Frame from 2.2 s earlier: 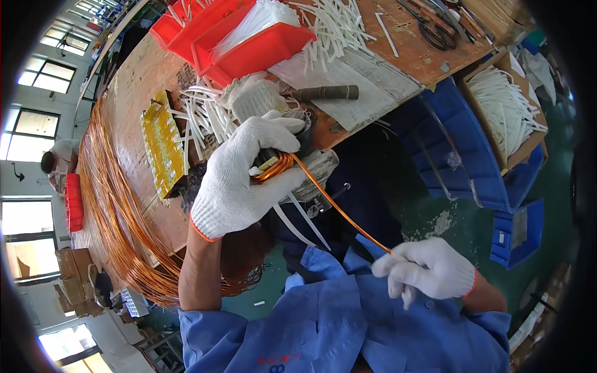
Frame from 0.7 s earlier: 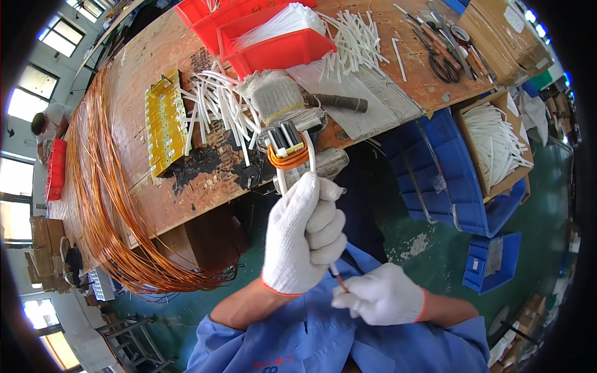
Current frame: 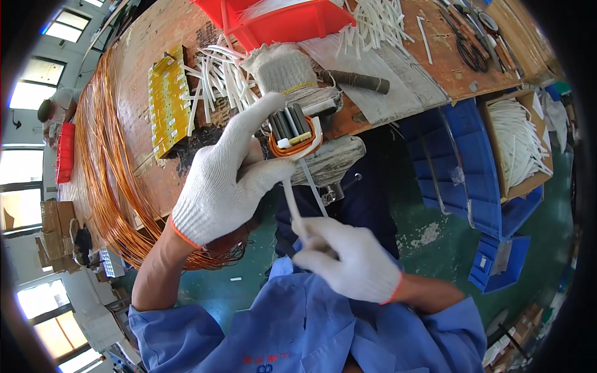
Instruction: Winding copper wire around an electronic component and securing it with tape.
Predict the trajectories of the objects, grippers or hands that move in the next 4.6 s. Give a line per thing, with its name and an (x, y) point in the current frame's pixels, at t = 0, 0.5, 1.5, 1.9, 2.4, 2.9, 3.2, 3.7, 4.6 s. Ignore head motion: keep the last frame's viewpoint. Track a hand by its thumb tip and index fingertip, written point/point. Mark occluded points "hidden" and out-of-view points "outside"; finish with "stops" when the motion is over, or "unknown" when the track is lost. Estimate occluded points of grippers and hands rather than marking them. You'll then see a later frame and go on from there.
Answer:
yellow bobbin component with copper coil: (291, 131) (291, 131) (291, 131) (291, 131) (291, 131) (291, 131) (291, 131) (291, 131) (232, 143)
copper wire with white sleeved end: (291, 200) (342, 148) (290, 155) (292, 157) (286, 157) (279, 159) (278, 158) (349, 147) hidden
white zip tie: (312, 186) (312, 186) (308, 129) (306, 154) hidden hidden hidden (330, 194) (307, 212)
left hand: (276, 167)/(265, 105) (293, 161)/(284, 95) (293, 169)/(289, 96) (295, 168)/(288, 97) (294, 163)/(283, 92) (295, 163)/(278, 93) (294, 165)/(282, 95) (293, 176)/(276, 97) (274, 144)/(228, 115)
right hand: (299, 261)/(304, 231) (355, 189)/(334, 174) (295, 169)/(302, 187) (297, 184)/(302, 192) (291, 155)/(286, 136) (296, 118)/(286, 124) (288, 130)/(288, 140) (359, 208)/(359, 200) (309, 195)/(303, 141)

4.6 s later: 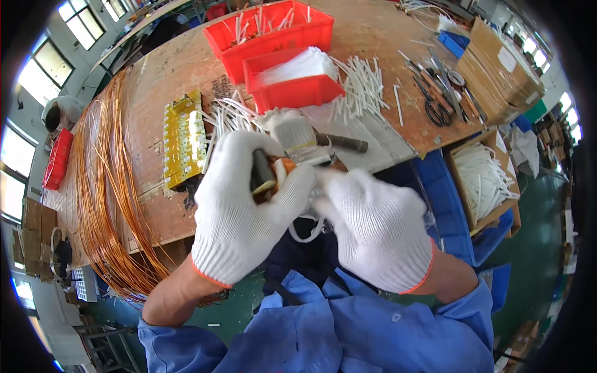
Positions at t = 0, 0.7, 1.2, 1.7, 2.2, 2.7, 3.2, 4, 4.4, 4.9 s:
yellow bobbin component with copper coil: (270, 174) (193, 31) (252, 37) hidden hidden hidden hidden hidden hidden hidden
yellow bobbin component with dark core: (183, 106) (183, 106) (183, 106) (188, 107) (273, 157) (299, 170) (298, 168) (303, 172) stops
metal vise handle: hidden hidden hidden hidden (354, 216) (313, 230) (345, 219) (335, 222) stops
left hand: (296, 178)/(270, 155) (177, 143)/(177, 130) (166, 186)/(162, 177) (177, 114)/(184, 96) (277, 171)/(267, 133) (297, 187)/(288, 148) (294, 185)/(283, 149) (254, 170)/(235, 142) (136, 189)/(129, 191) (140, 191)/(135, 194)
right hand: (319, 209)/(319, 174) (197, 41)/(207, 49) (259, 31)/(260, 30) (279, 165)/(264, 150) (349, 229)/(348, 206) (298, 241)/(289, 229) (313, 263)/(321, 218) (358, 231)/(366, 208) (342, 252)/(337, 244) (270, 285)/(264, 278)

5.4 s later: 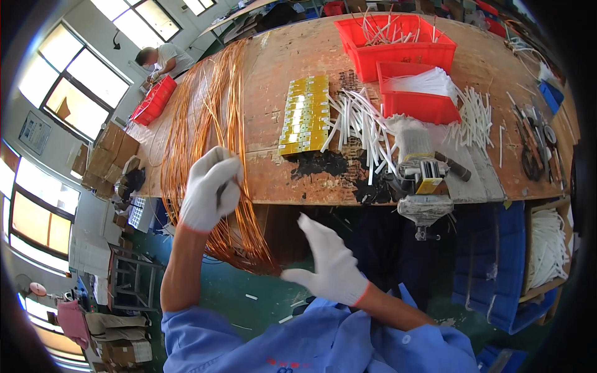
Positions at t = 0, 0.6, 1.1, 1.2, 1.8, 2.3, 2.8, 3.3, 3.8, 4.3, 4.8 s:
length of copper wire: (227, 183) (381, 245) (385, 215) (379, 252) (389, 265) (410, 264) (418, 270) (405, 261) (411, 267) (412, 262) (403, 268)
white insulating sleeve: hidden hidden hidden hidden hidden hidden (365, 221) (380, 243) (391, 253) (394, 260) (389, 269)
left hand: (232, 159)/(233, 171) (243, 94)/(246, 95) (310, 145)/(320, 149) (360, 203)/(367, 209) (389, 250)/(398, 254) (350, 187)/(372, 178) (394, 244)/(380, 222) (395, 246)/(392, 256) (403, 256)/(398, 260) (386, 265)/(397, 256) (384, 278)/(403, 254)
right hand: (285, 276)/(307, 218) (461, 336)/(453, 346) (447, 297)/(464, 281) (387, 286)/(430, 247) (386, 294)/(394, 270) (422, 285)/(418, 267) (439, 291)/(430, 271) (412, 272)/(412, 258) (413, 277)/(417, 266) (415, 273)/(416, 259) (407, 278)/(407, 264)

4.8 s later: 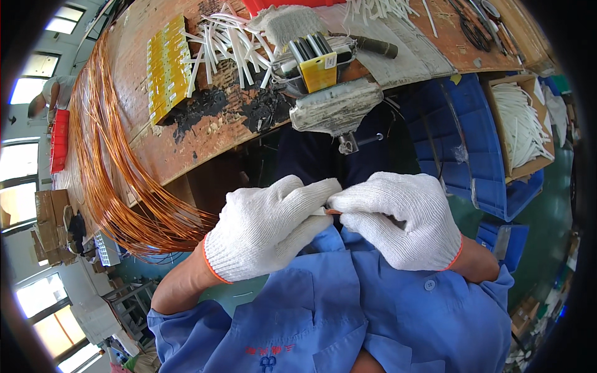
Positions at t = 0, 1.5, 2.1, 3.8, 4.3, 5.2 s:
length of copper wire: (333, 212) (331, 220) (335, 222) (322, 239) (319, 233) (355, 193)
white insulating sleeve: (318, 212) (316, 223) (219, 210) hidden (286, 232) (275, 164)
left hand: (317, 225)/(330, 185) (293, 230)/(322, 213) (312, 243)/(305, 226) (302, 250)/(302, 247) (296, 244)/(295, 227) (345, 204)/(351, 174)
right hand: (345, 222)/(336, 205) (334, 234)/(321, 178) (346, 236)/(340, 207) (337, 244)/(342, 237) (335, 238)/(332, 227) (377, 204)/(371, 197)

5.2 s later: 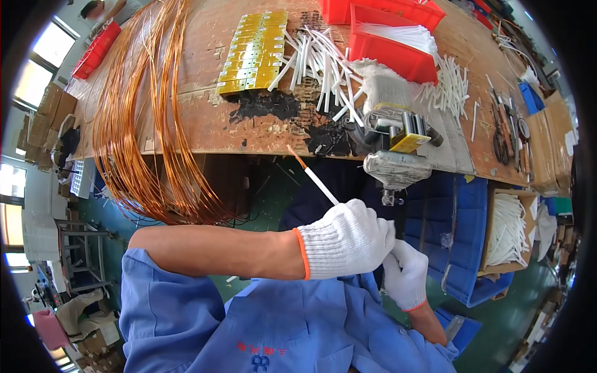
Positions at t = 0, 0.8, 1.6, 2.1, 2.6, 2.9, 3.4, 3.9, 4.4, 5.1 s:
length of copper wire: (373, 237) (413, 197) (391, 148) (434, 164) (433, 161) (422, 160) (429, 153) hidden hidden (415, 174)
white insulating sleeve: (322, 186) (293, 150) (387, 193) (382, 210) (379, 213) (380, 215) (382, 212) (384, 186) (383, 179) (388, 166)
white zip tie: hidden hidden hidden hidden hidden (443, 69) (504, 132) (411, 151) (411, 185) (399, 212)
left hand: (364, 242)/(380, 221) (380, 182)/(381, 178) (383, 164)/(386, 139) (375, 183)/(385, 147) (377, 181)/(382, 142) (378, 177)/(382, 140) (389, 173)/(387, 137) (394, 181)/(388, 133) (396, 169)/(387, 132) (395, 162)/(389, 131)
right hand: (385, 252)/(382, 245) (424, 209)/(422, 192) (419, 165)/(417, 144) (443, 67)/(441, 69) (463, 73)/(461, 74) (450, 69)/(446, 71) (542, 143)/(535, 152) (416, 152)/(432, 137) (411, 158)/(425, 141) (427, 213)/(435, 212)

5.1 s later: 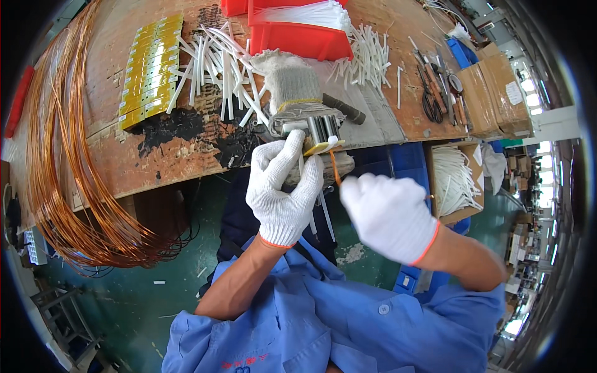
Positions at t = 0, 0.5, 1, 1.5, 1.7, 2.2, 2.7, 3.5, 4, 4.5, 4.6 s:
length of copper wire: (335, 168) (296, 156) (347, 175) (291, 143) (315, 156) (333, 160) (303, 137) (350, 161) (306, 147) (300, 141) (307, 147)
white insulating sleeve: (302, 170) (307, 185) (301, 170) (288, 165) (298, 170) stops
left hand: (310, 161)/(297, 133) (319, 182)/(259, 139) (308, 166)/(301, 135) (302, 160)/(263, 122) (305, 167)/(299, 128) (308, 175)/(297, 128) (321, 157)/(292, 128) (340, 165)/(310, 124) (332, 157)/(305, 126) (337, 161)/(310, 134) (336, 161)/(308, 131)
right hand: (357, 205)/(365, 202) (297, 139)/(292, 128) (365, 205)/(372, 203) (303, 115)/(301, 113) (339, 147)/(326, 134) (361, 196)/(366, 193) (304, 103)/(321, 110) (366, 197)/(362, 192) (343, 141)/(350, 138) (289, 115)/(300, 102) (324, 109)/(337, 121)

